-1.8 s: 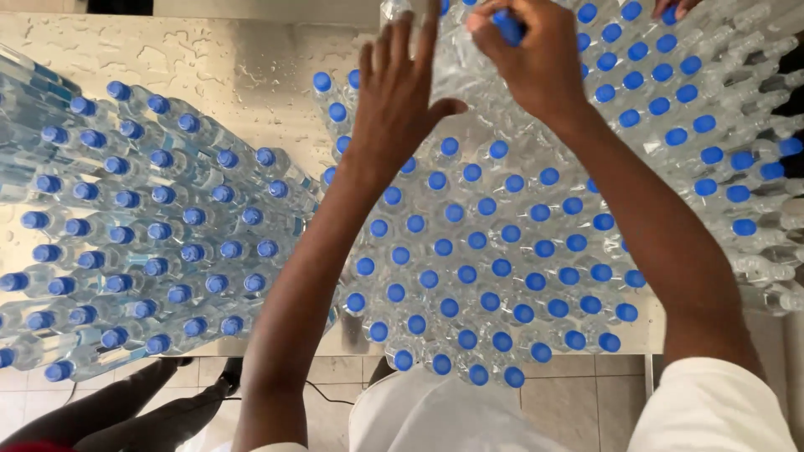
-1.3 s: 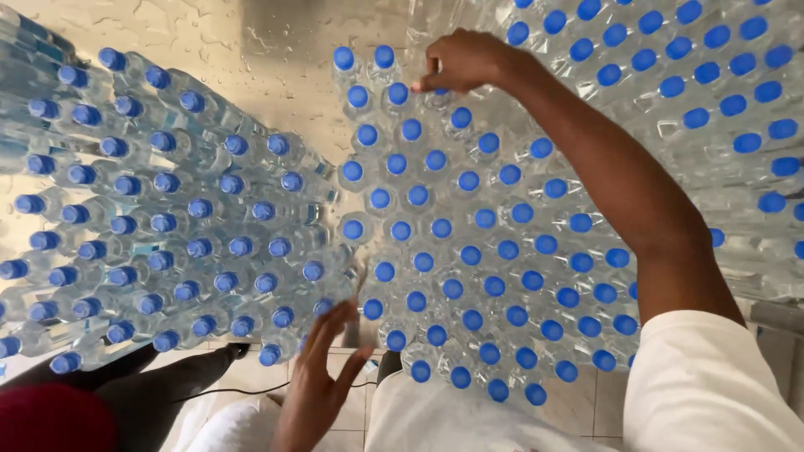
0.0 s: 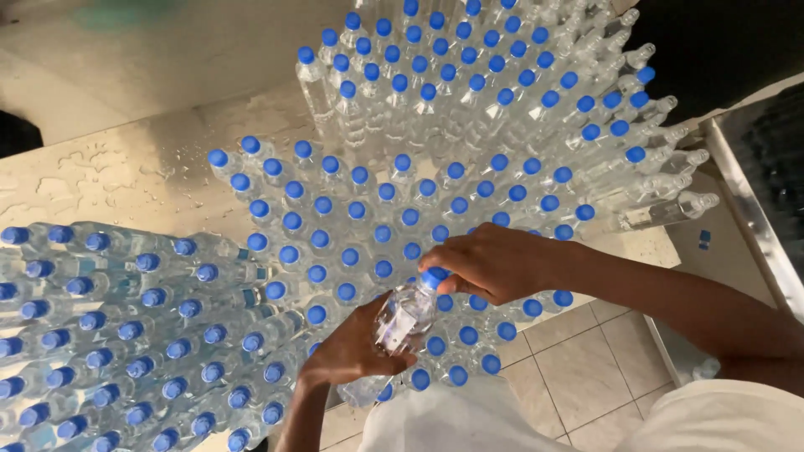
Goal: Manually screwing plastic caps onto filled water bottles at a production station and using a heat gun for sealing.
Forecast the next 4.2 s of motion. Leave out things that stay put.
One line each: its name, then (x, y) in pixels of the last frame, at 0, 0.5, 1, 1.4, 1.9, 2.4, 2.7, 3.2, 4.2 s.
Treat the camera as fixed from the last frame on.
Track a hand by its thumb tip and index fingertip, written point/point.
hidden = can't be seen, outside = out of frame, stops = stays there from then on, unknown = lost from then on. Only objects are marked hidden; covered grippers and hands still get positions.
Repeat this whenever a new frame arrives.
clear water bottle with blue cap: (396, 329) (396, 387) (412, 351) (408, 334) (384, 359) (405, 423) (383, 266) (393, 300) (279, 86)
left hand: (415, 363)/(419, 308) (390, 416)/(424, 367) (414, 379)/(431, 320) (418, 365)/(415, 299) (398, 396)/(411, 324) outside/(427, 442) (386, 313)/(386, 237) (384, 337)/(428, 284) (317, 124)/(243, 57)
right hand: (444, 295)/(425, 268) (463, 371)/(482, 341) (457, 284)/(485, 311) (465, 304)/(447, 248) (445, 317)/(422, 292) (489, 427)/(475, 360) (431, 214)/(444, 225) (454, 289)/(443, 235) unknown

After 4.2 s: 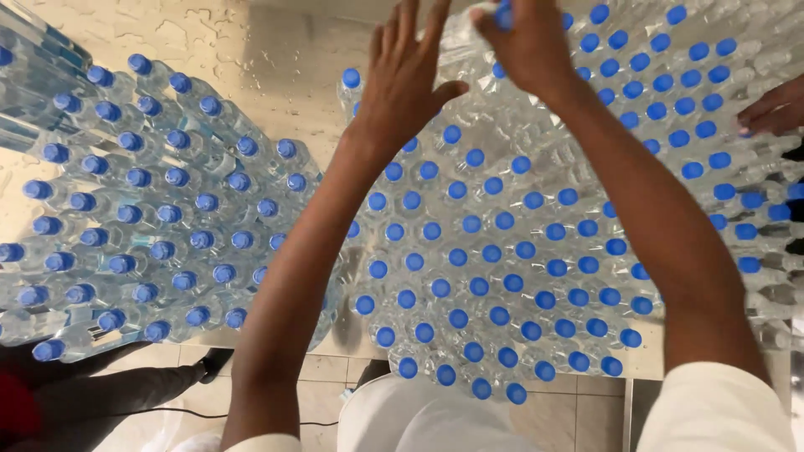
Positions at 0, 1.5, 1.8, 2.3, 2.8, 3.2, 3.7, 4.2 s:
clear water bottle with blue cap: (455, 44) (419, 107) stops
clear water bottle with blue cap: hidden (483, 303) (484, 329) (474, 355) (476, 388) (565, 155) (491, 154) (498, 165)
left hand: (470, 98)/(450, 1) (473, 345)/(495, 314) (480, 367)/(485, 314) (474, 398)/(481, 361) (466, 414)/(498, 405) (543, 172)/(570, 114) (420, 252)/(405, 197) (402, 316)/(394, 271)

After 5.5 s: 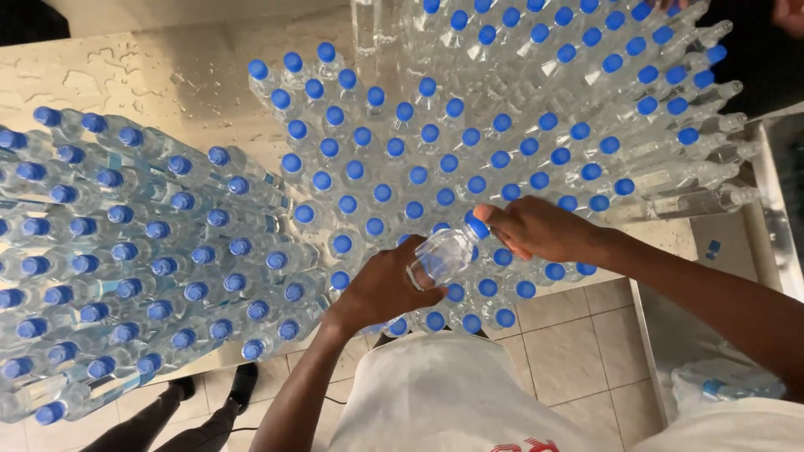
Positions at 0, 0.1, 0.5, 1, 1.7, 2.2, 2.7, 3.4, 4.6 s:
clear water bottle with blue cap: (430, 266) (430, 272) (419, 307) (447, 369) outside (387, 89) (394, 88) stops
clear water bottle with blue cap: hidden hidden hidden hidden hidden hidden (364, 22) (403, 235) (428, 208)
left hand: (447, 294)/(434, 249) (444, 300)/(437, 257) (437, 321)/(449, 286) (423, 388)/(470, 385) (432, 54)/outside (308, 259)/(277, 220) (334, 275)/(311, 239) (417, 265)/(427, 215) (410, 226)/(423, 168)
right hand: (484, 210)/(512, 241) (487, 241)/(484, 224) (484, 270)/(503, 254) (515, 363)/(521, 334) outside (382, 91)/(385, 73) outside (446, 182)/(425, 164) (487, 189)/(484, 179)

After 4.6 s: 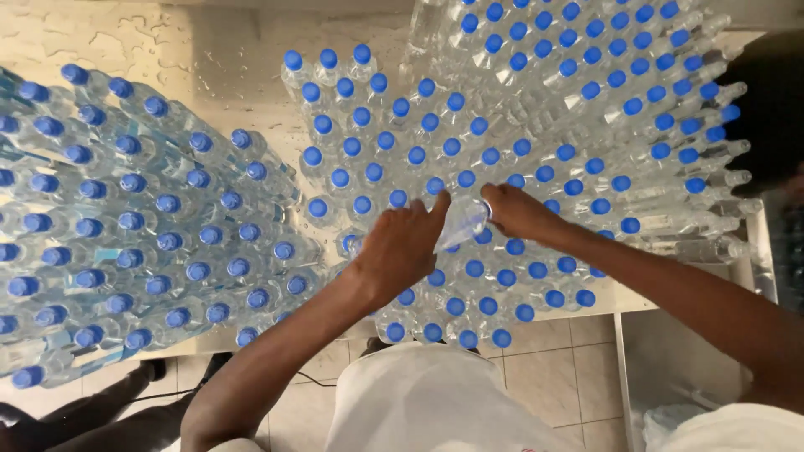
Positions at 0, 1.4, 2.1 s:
clear water bottle with blue cap: (440, 232) (404, 89) (404, 89)
clear water bottle with blue cap: hidden (463, 62) (420, 260)
left hand: (420, 247)/(442, 194) (406, 217)/(387, 167) (444, 247)/(447, 245)
right hand: (496, 222)/(495, 212) (467, 63)/(478, 37) (487, 195)/(469, 173)

